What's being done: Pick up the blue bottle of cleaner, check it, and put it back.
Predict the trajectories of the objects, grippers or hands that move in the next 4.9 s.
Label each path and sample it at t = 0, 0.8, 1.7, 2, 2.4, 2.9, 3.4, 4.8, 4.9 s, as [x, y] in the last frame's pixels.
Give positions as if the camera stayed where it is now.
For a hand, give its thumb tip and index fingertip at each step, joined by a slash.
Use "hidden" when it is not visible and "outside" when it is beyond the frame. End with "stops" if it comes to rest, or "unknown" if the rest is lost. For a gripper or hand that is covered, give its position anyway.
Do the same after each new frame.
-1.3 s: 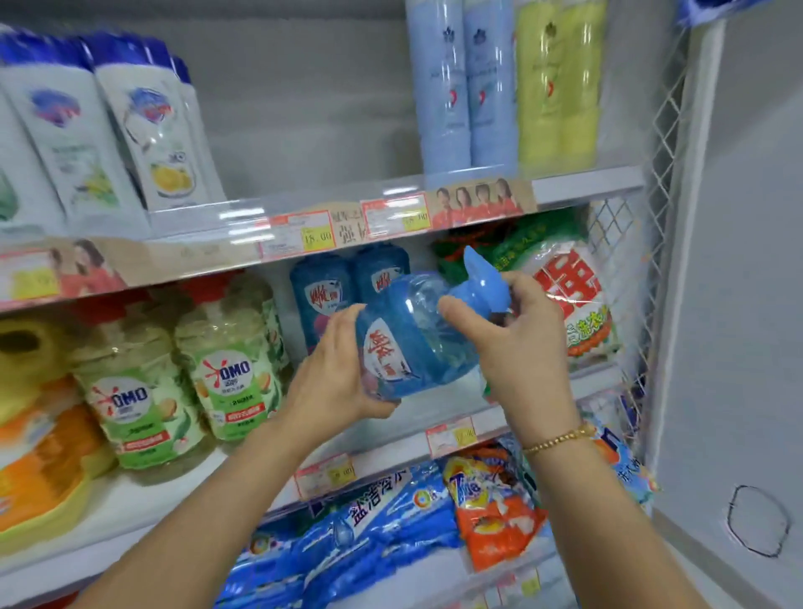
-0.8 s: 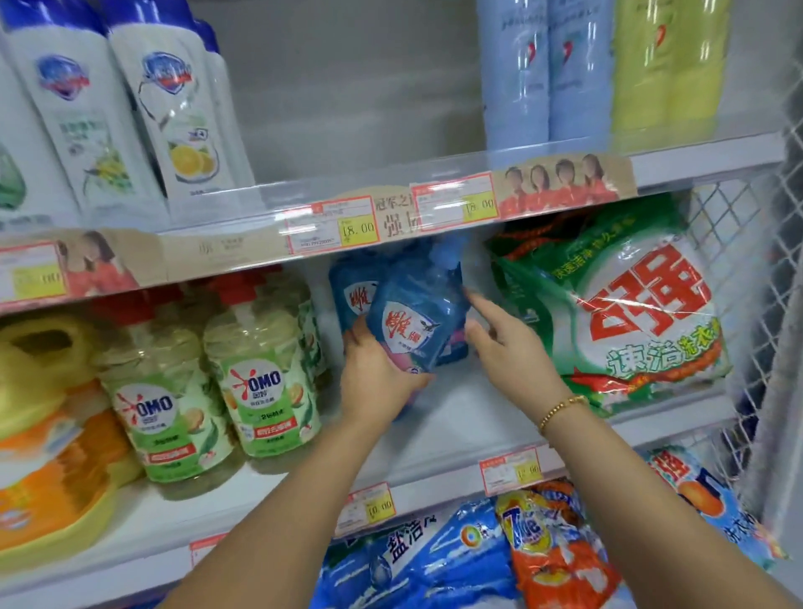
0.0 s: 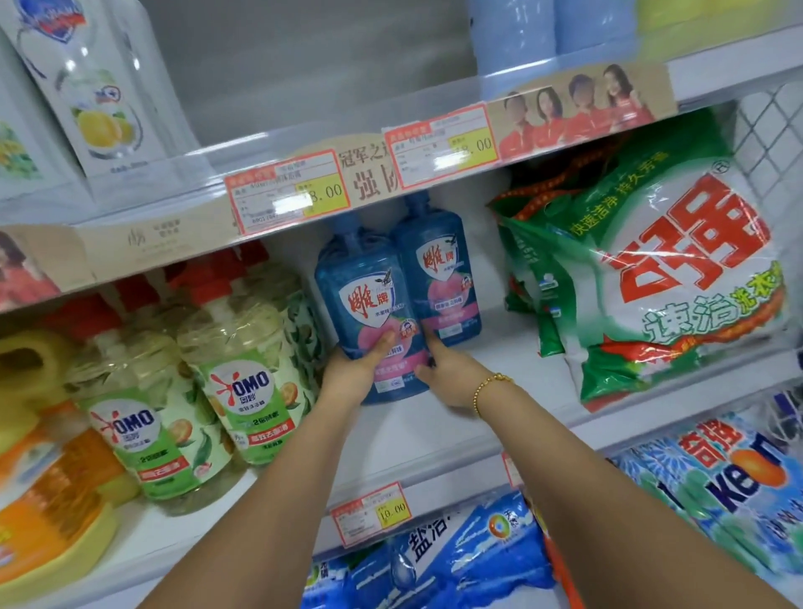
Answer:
blue pump bottle of cleaner: hidden outside outside [552, 363] [520, 334] [484, 317] [475, 311] [451, 283] [451, 283]
left hand: [397, 331]/[374, 331] outside outside/[716, 583] [534, 463]/[485, 332] [496, 389]/[485, 299] [485, 348]/[459, 293] [402, 335]/[357, 303] outside outside
right hand: [418, 362]/[415, 326] outside outside [640, 307]/[656, 165] [617, 251]/[690, 186] [512, 290]/[520, 284] [473, 348]/[507, 300] outside outside

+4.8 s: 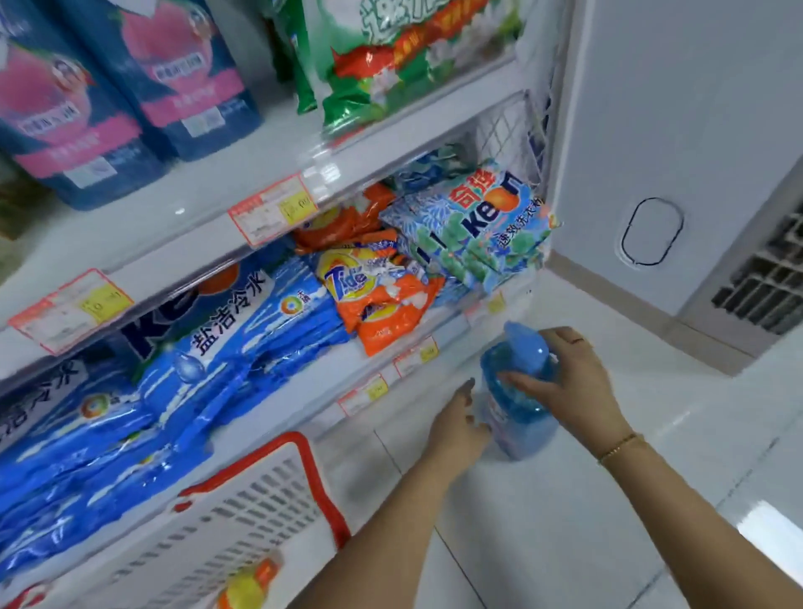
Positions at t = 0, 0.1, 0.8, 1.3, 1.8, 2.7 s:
blue pump bottle of cleaner: [517, 404] [524, 399] [563, 440] hidden hidden outside
left hand: [489, 426]/[476, 385] [503, 429]/[488, 385] [476, 448]/[437, 305] unknown
right hand: [499, 381]/[521, 352] [498, 378]/[523, 363] [443, 353]/[461, 304] unknown

